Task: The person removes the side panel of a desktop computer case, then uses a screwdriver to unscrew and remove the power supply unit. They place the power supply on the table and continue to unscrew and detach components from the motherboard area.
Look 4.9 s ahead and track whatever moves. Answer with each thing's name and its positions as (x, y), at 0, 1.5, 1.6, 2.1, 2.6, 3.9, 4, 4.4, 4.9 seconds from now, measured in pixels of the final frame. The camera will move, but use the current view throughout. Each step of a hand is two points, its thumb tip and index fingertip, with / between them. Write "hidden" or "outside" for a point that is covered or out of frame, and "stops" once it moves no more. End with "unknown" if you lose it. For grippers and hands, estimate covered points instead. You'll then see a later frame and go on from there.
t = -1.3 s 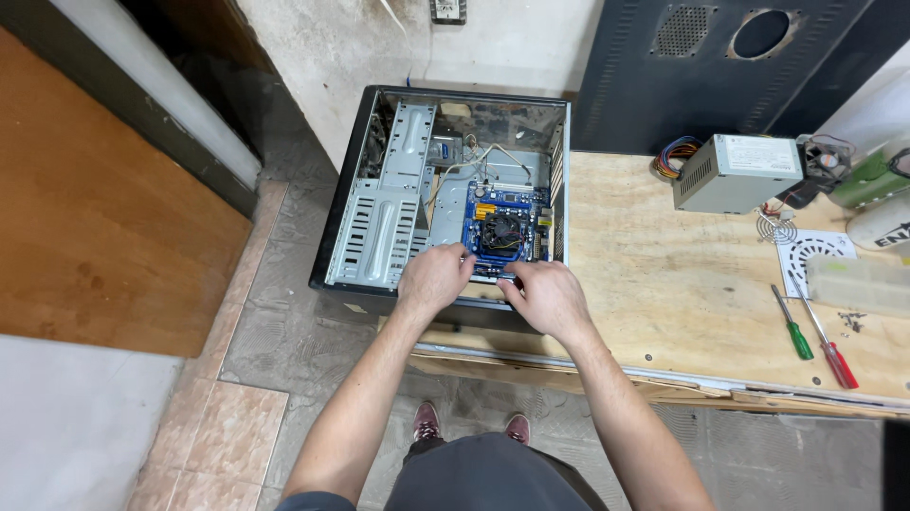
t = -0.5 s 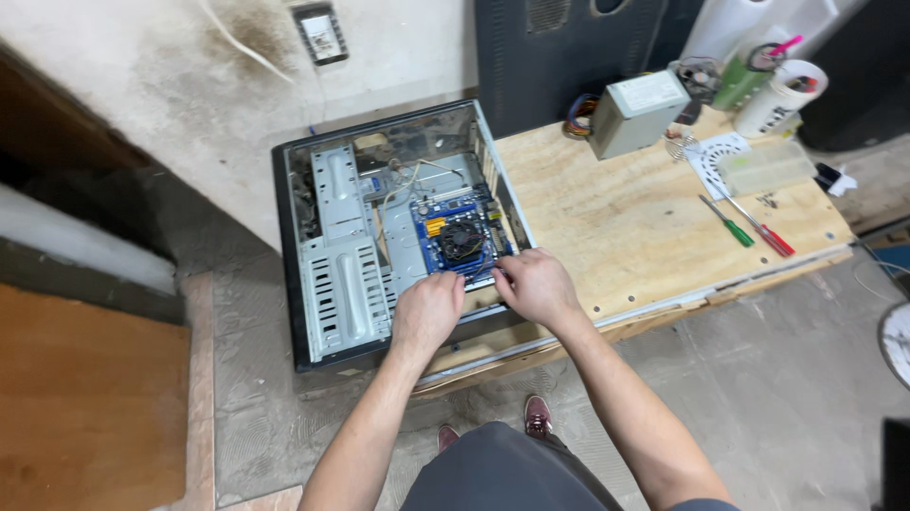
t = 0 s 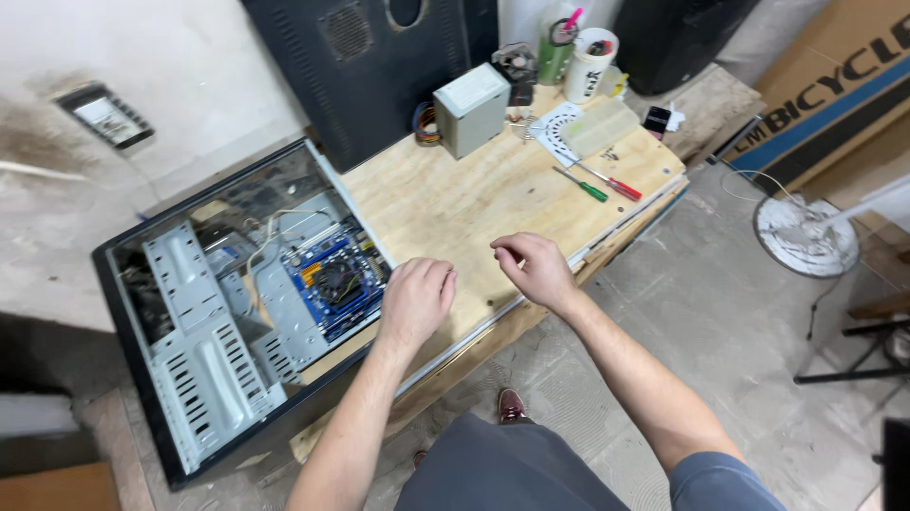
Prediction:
red-handled screwdriver: (609, 180) (519, 153) (482, 165) (337, 236) (328, 202) (316, 211) (314, 202) (307, 212) (318, 211)
left hand: (453, 275)/(452, 270) (449, 270)/(446, 263) (435, 270)/(435, 260) (355, 259)/(323, 228) (338, 213)/(330, 202) (299, 208)/(301, 213) (295, 198)/(299, 202) (322, 207)/(312, 218) (333, 209)/(320, 213)
right hand: (498, 249)/(490, 248) (535, 172)/(535, 149) (503, 181)/(502, 158) (336, 247)/(337, 222) (324, 144)/(327, 155) (310, 159)/(312, 168) (311, 153)/(310, 168) (301, 168)/(297, 184) (305, 167)/(310, 186)

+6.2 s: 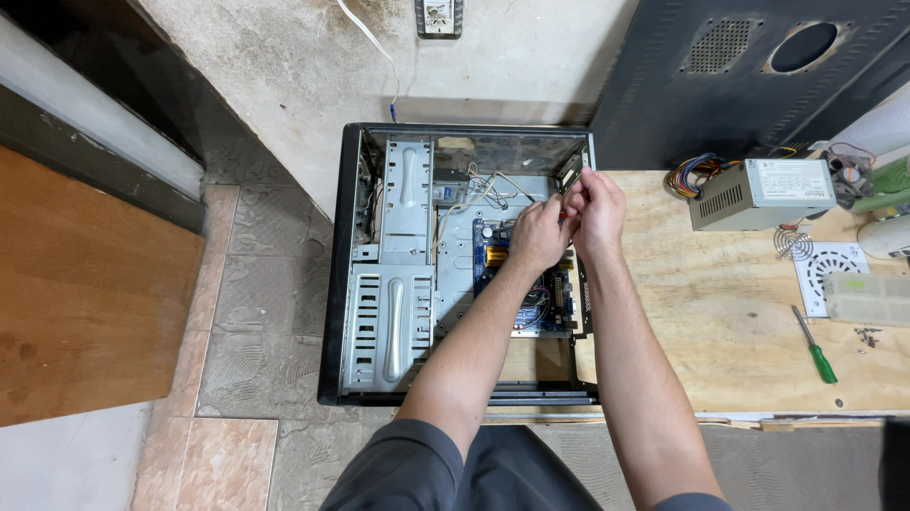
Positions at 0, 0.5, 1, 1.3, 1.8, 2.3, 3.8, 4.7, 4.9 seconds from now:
left hand: (576, 217)/(563, 213) (577, 216)/(564, 212) (577, 217)/(564, 212) (577, 215)/(564, 212) (576, 213)/(563, 210) (478, 229)/(480, 226) (517, 227)/(523, 224) stops

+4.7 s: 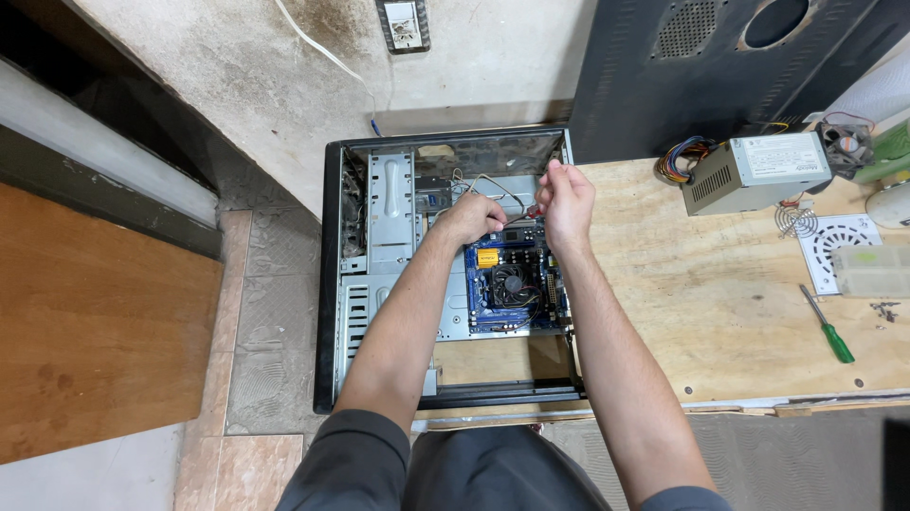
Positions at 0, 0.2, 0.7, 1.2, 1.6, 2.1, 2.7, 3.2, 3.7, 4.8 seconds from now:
red-handled screwdriver: (529, 213) (528, 215) (528, 214) (526, 214) (526, 215) (526, 214) (525, 214) (516, 238) (602, 297) (715, 262)
silver coin-cell battery: hidden hidden hidden hidden hidden hidden hidden (470, 228) (609, 278) (724, 187)
left hand: (505, 226)/(510, 225) (505, 227)/(509, 224) (486, 238)/(489, 228) (473, 231)/(476, 229) (472, 232)/(481, 226) (474, 239)/(486, 221) (487, 238)/(485, 235) (493, 209)/(493, 208) (599, 256)/(593, 247) (703, 187)/(693, 178)
right hand: (556, 160)/(544, 180) (553, 160)/(541, 180) (557, 160)/(544, 181) (557, 159)/(542, 179) (557, 159)/(544, 179) (557, 158)/(544, 177) (554, 159)/(544, 179) (587, 200)/(564, 219) (596, 314)/(601, 278) (692, 275)/(696, 286)

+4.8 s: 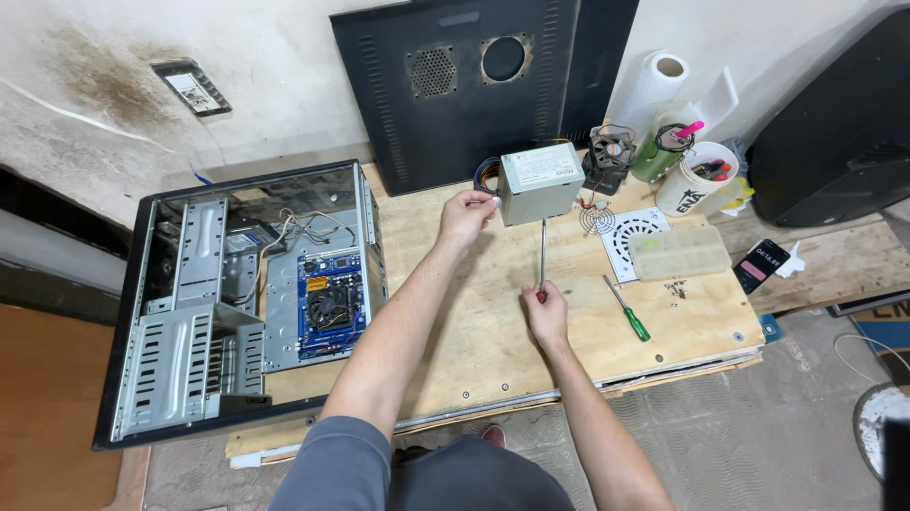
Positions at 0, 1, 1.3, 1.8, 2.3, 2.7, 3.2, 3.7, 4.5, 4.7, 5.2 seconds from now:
red-handled screwdriver: (543, 270) (542, 270) (542, 272) (545, 253) (443, 298) (398, 266) (318, 266) (274, 250) (287, 245) (289, 248) (288, 254)
silver coin-cell battery: (496, 200) (516, 166) (516, 173) (516, 173) hidden hidden hidden hidden hidden hidden hidden
left hand: (497, 203)/(492, 197) (510, 169)/(503, 167) (506, 167)/(500, 166) (449, 181)/(448, 181) (295, 232)/(296, 231) (249, 260)/(254, 257) (252, 273)/(255, 255) (269, 260)/(259, 236) (274, 254)/(264, 221) (290, 253)/(284, 233) (304, 261)/(297, 245)
right hand: (526, 284)/(532, 294) (523, 288)/(531, 296) (524, 289)/(531, 298) (545, 254)/(546, 224) (487, 253)/(417, 234) (414, 271)/(361, 239) (287, 255)/(291, 268) (291, 274)/(313, 282) (301, 276)/(321, 285) (291, 260)/(305, 273) (295, 244)/(296, 227)

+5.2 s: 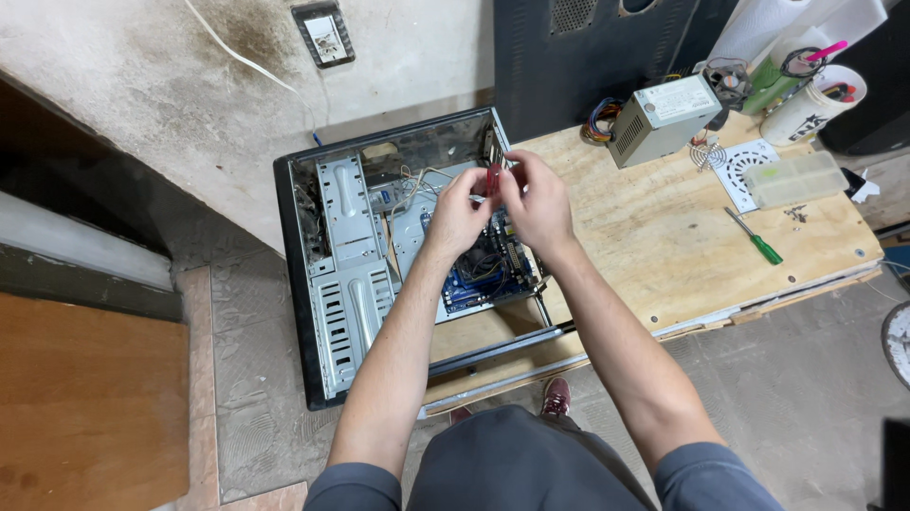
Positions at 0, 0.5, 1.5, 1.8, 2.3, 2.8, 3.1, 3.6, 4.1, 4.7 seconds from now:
red-handled screwdriver: (492, 186) (489, 199) (486, 207) (486, 212) (484, 210) (487, 214) (482, 211) (486, 209) (492, 195) (460, 196)
left hand: (501, 193)/(494, 177) (502, 209)/(501, 204) (499, 213)/(496, 210) (497, 219)/(497, 219) (502, 220)/(493, 215) (497, 222)/(487, 222) (499, 226)/(492, 221) (496, 219)/(485, 220) (496, 212)/(490, 212) (471, 225)/(459, 225)
right hand: (510, 172)/(510, 154) (487, 191)/(507, 186) (493, 209)/(501, 191) (496, 204)/(493, 208) (494, 209)/(491, 209) (484, 209)/(505, 196) (492, 214)/(490, 218) (493, 207)/(487, 194) (496, 204)/(483, 175) (454, 203)/(461, 190)

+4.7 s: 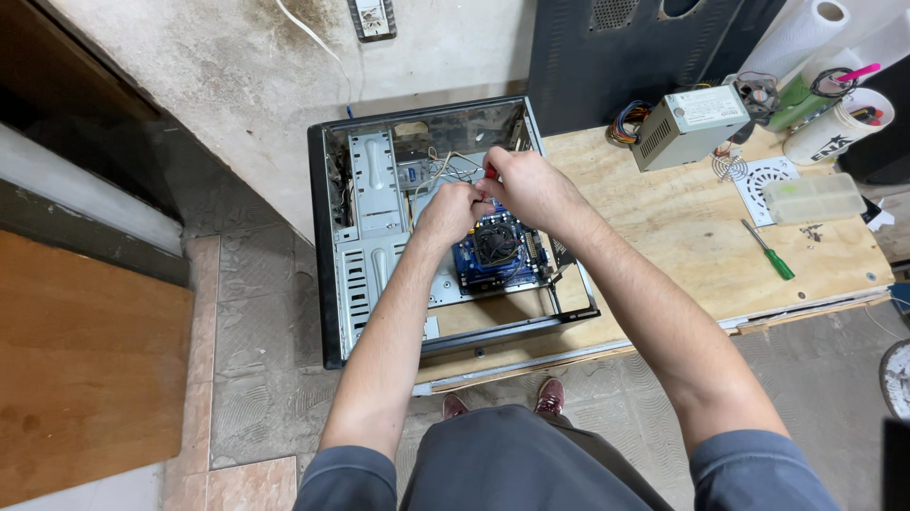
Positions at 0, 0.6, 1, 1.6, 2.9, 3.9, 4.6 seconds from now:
red-handled screwdriver: (488, 180) (485, 193) (484, 198) (483, 189) (511, 205) (532, 214) (530, 216)
left hand: (495, 211)/(483, 210) (495, 211)/(485, 213) (490, 213)/(490, 206) (489, 217)/(482, 213) (521, 223)/(520, 224) (542, 246)/(532, 244) (540, 246)/(527, 242)
right hand: (484, 185)/(492, 173) (480, 184)/(496, 176) (482, 194)/(482, 172) (474, 202)/(481, 183) (511, 204)/(513, 192) (532, 221)/(539, 212) (538, 222)/(545, 213)

